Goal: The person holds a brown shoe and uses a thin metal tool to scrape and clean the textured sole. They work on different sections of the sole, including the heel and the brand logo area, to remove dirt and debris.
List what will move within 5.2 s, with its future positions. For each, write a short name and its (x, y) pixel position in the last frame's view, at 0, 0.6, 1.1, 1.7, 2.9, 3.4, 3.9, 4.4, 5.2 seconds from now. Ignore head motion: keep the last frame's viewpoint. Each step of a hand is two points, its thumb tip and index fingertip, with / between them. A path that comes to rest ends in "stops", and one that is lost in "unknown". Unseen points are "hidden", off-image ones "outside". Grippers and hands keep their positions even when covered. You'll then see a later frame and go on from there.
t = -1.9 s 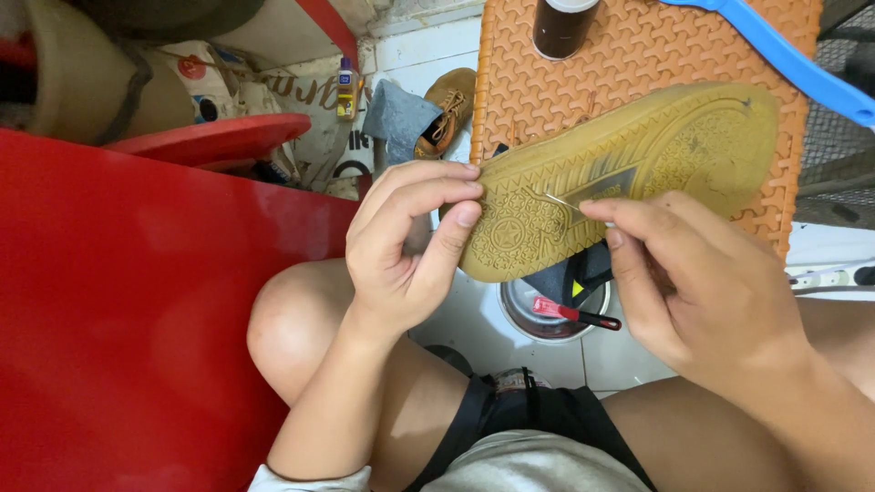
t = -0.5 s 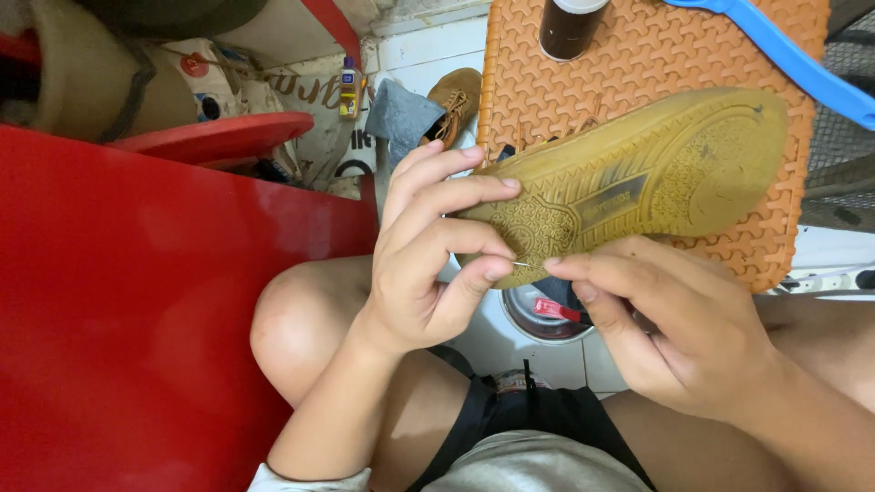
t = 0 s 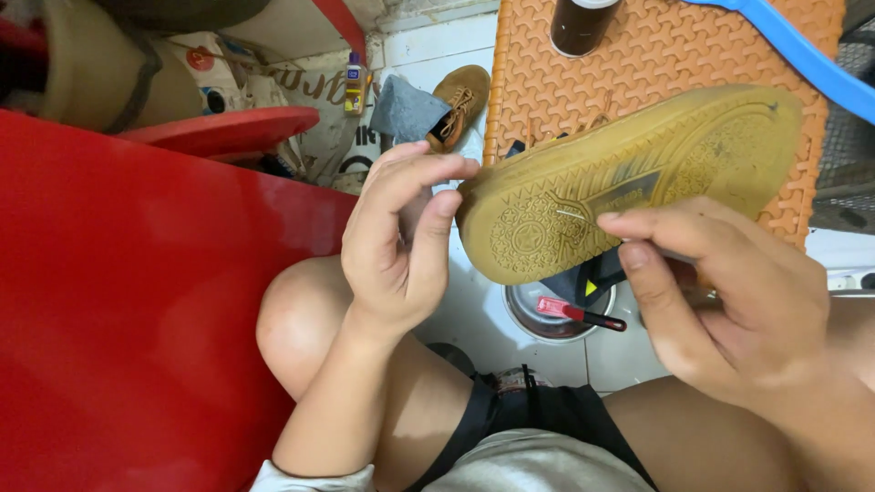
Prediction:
brown shoe with tan rubber sole: (629, 182) (614, 189) (633, 175) (647, 158) (635, 165) (635, 165) (629, 163) (646, 136) (631, 110)
thin metal pick tool: (663, 251) (629, 221) (686, 206) (719, 221) (702, 250) (702, 248) (691, 224) (822, 179) (685, 131)
left hand: (446, 195)/(457, 169) (506, 271)/(485, 155) (525, 271)/(546, 124) (574, 242)/(562, 77) (568, 248)/(559, 97) (566, 264)/(565, 112) (548, 288)/(561, 112) (448, 109)/(458, 81) (551, 247)/(542, 69)
right hand: (634, 241)/(611, 222) (602, 206)/(580, 187) (650, 180)/(623, 154) (683, 203)/(661, 181) (655, 225)/(635, 202) (654, 220)/(632, 194) (652, 218)/(618, 191) (791, 148)/(769, 119) (620, 149)/(599, 145)

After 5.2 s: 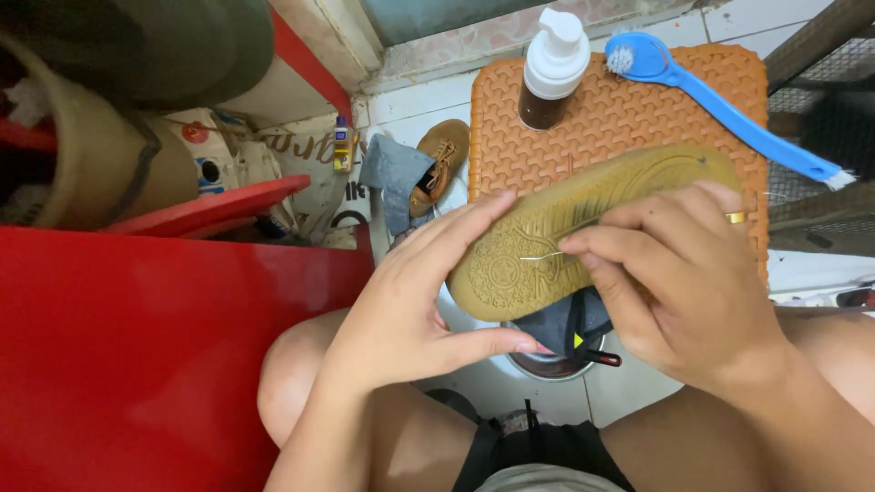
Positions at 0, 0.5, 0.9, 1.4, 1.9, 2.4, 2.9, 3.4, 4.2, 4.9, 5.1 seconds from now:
thin metal pick tool: (643, 238) (639, 238) (628, 244) (623, 240) (619, 237) (621, 239) (620, 236) (621, 237) (622, 233) (620, 245) (620, 247)
left hand: (533, 353)/(510, 197) (527, 339)/(513, 220) (527, 355)/(512, 219) (526, 348)/(513, 219) (526, 347)/(508, 220) (525, 345)/(509, 218) (526, 343)/(511, 217) (524, 344)/(506, 215) (522, 349)/(487, 191) stops
right hand: (588, 253)/(569, 248) (593, 252)/(573, 242) (574, 267)/(547, 262) (586, 256)/(542, 254) (580, 257)/(537, 257) (582, 253)/(543, 257) (586, 252)/(536, 254) (574, 253)/(543, 253) (588, 246)/(544, 243) (583, 256)/(536, 255) (584, 261)/(541, 253)

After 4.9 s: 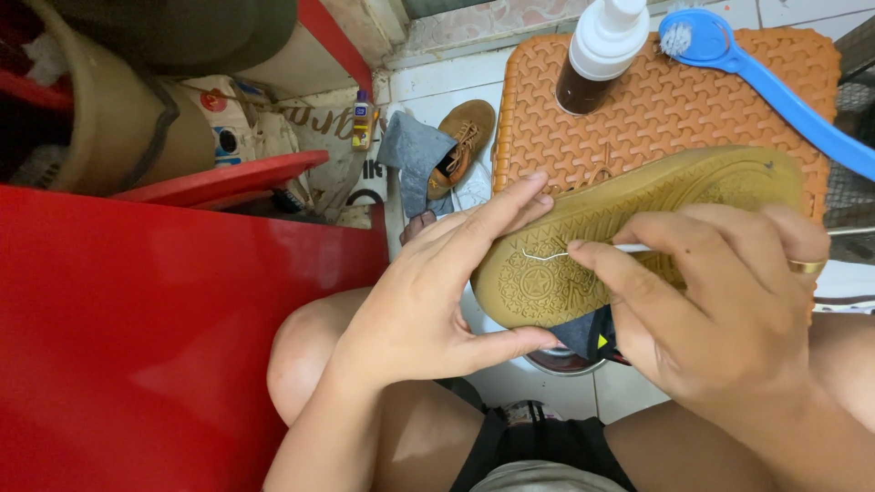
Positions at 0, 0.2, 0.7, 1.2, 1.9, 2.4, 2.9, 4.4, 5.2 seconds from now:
brown shoe with tan rubber sole: (632, 232) (630, 233) (632, 234) (634, 234) (637, 230) (632, 227) (631, 228) (649, 228) (566, 238)
thin metal pick tool: (677, 245) (679, 247) (681, 239) (729, 201) (720, 227) (682, 249) (673, 256) outside (783, 259)
left hand: (560, 349)/(534, 181) (558, 349)/(535, 177) (561, 350)/(536, 182) (554, 343)/(536, 187) (557, 340)/(543, 191) (557, 339)/(547, 197) (556, 339)/(544, 197) (559, 316)/(540, 167) (435, 306)/(428, 202)
right hand: (633, 255)/(578, 250) (635, 260)/(585, 248) (636, 245)/(579, 247) (665, 192)/(665, 183) (660, 233)/(647, 232) (625, 270)/(600, 274) (606, 271)/(586, 280) outside (731, 250)/(727, 179)

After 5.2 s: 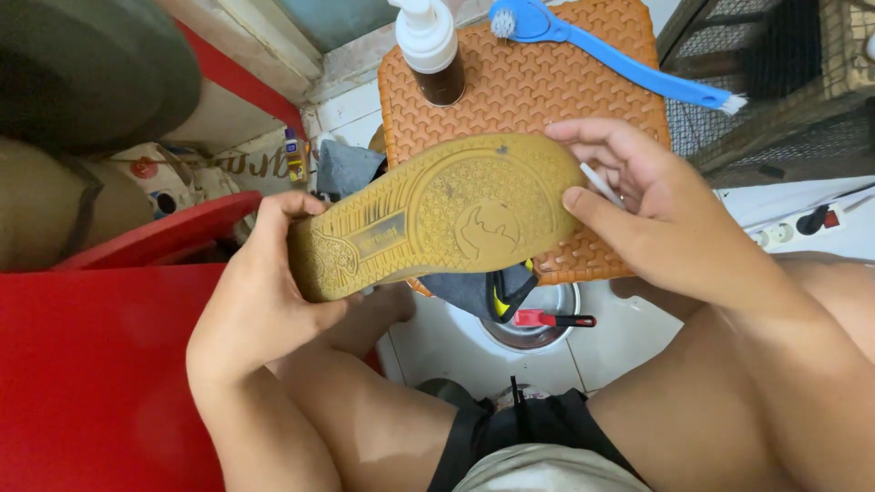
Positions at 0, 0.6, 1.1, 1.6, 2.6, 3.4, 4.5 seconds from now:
brown shoe with tan rubber sole: (437, 216) (440, 223) (431, 200) stops
thin metal pick tool: (608, 191) (587, 169) (582, 153) (571, 185) (563, 194) (562, 191) (585, 217)
left hand: (347, 304)/(317, 213) (380, 231)/(367, 201) (433, 274)/(362, 156) stops
right hand: (568, 194)/(548, 135) (559, 180)/(529, 126) (562, 140)/(551, 92) (543, 176)/(516, 172) (545, 198)/(509, 194) (541, 194)/(507, 192) (555, 215)/(525, 217)

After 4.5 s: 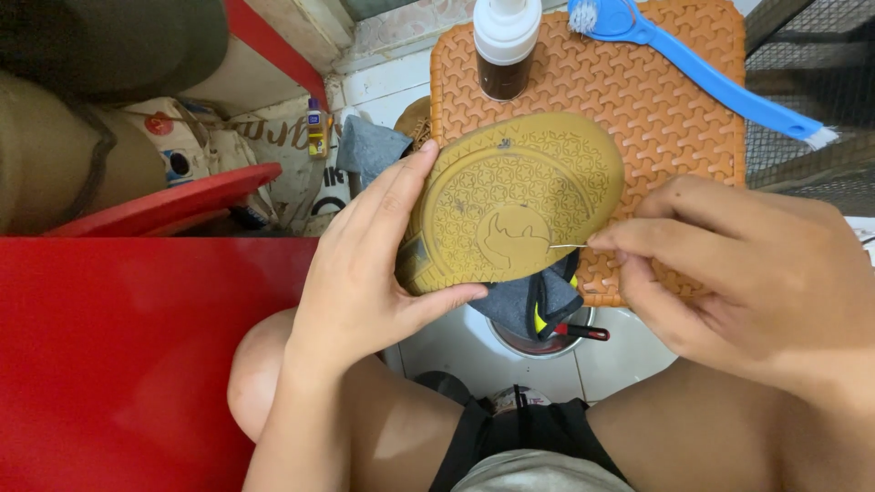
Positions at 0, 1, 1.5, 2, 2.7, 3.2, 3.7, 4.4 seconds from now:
thin metal pick tool: (673, 253) (691, 212) (690, 207) (689, 201) (680, 203) (681, 196) (682, 208) (684, 203)
right hand: (635, 244)/(600, 242) (650, 200)/(620, 199) (653, 195)/(619, 190) (658, 190)/(623, 185) (640, 192)/(609, 185) (643, 192)/(616, 189) (639, 191)/(614, 193) (641, 185)/(617, 187)

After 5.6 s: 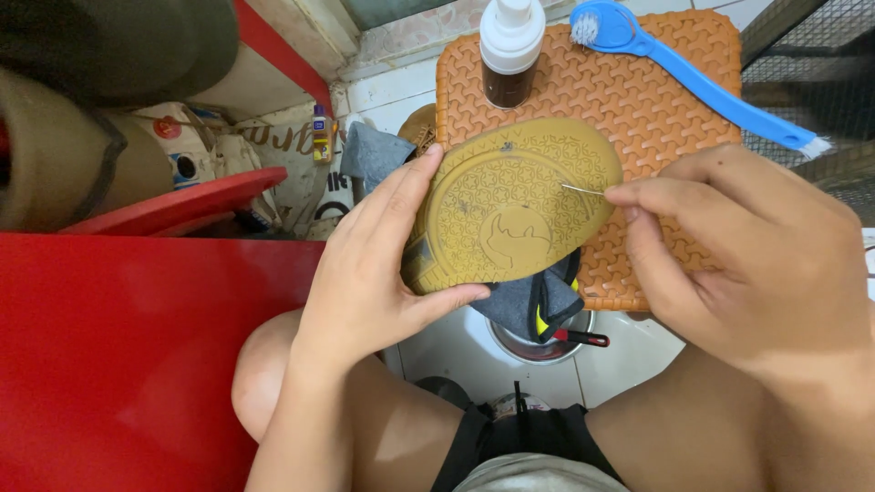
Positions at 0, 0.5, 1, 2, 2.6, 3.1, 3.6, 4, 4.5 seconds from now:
thin metal pick tool: (684, 208) (679, 203) (686, 200) (688, 215) (699, 209) stops
right hand: (647, 192)/(617, 194) (638, 192)/(611, 188) (650, 192)/(620, 190) (650, 198)/(624, 200) (666, 190)/(635, 190) stops

